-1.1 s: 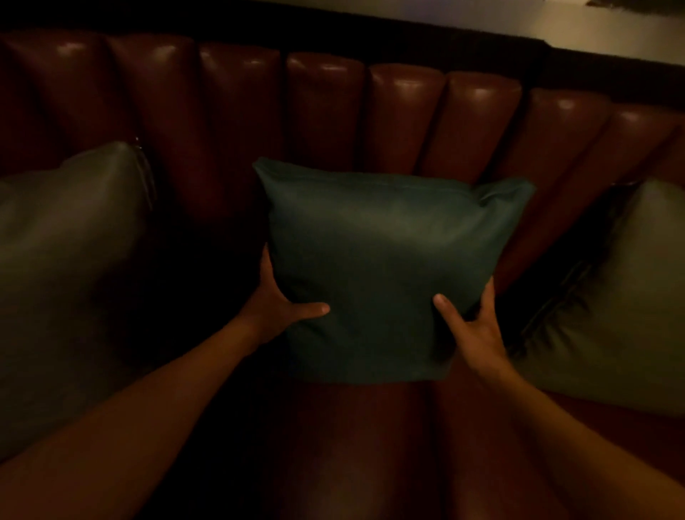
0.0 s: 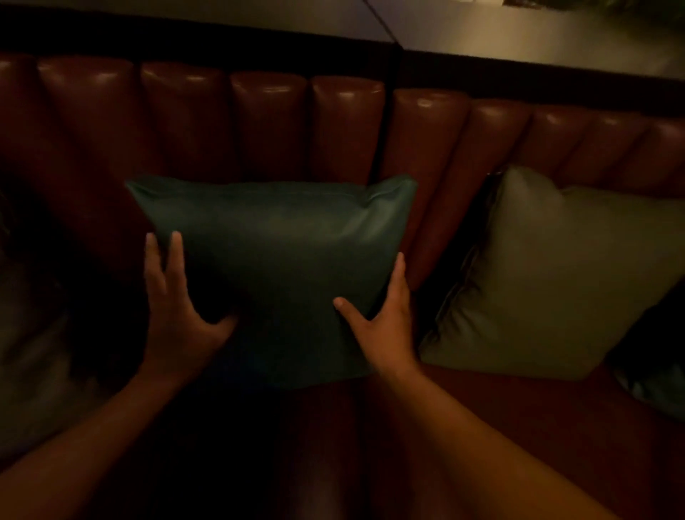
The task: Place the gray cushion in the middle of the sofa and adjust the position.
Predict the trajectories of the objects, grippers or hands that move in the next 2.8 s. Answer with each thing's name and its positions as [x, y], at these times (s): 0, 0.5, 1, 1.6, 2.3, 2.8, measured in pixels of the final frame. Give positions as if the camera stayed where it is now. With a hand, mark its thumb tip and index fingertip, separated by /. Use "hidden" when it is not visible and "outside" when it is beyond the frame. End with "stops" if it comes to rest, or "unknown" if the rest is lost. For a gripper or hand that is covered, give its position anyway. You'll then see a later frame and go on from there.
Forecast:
gray cushion: [551, 279] [551, 279] [551, 279] [532, 272] [517, 271] [529, 273]
right hand: [335, 299]/[395, 256] [333, 311]/[373, 248] [437, 315]/[472, 278] [621, 313]/[673, 295] [599, 302]/[652, 278] [581, 277]/[619, 227]

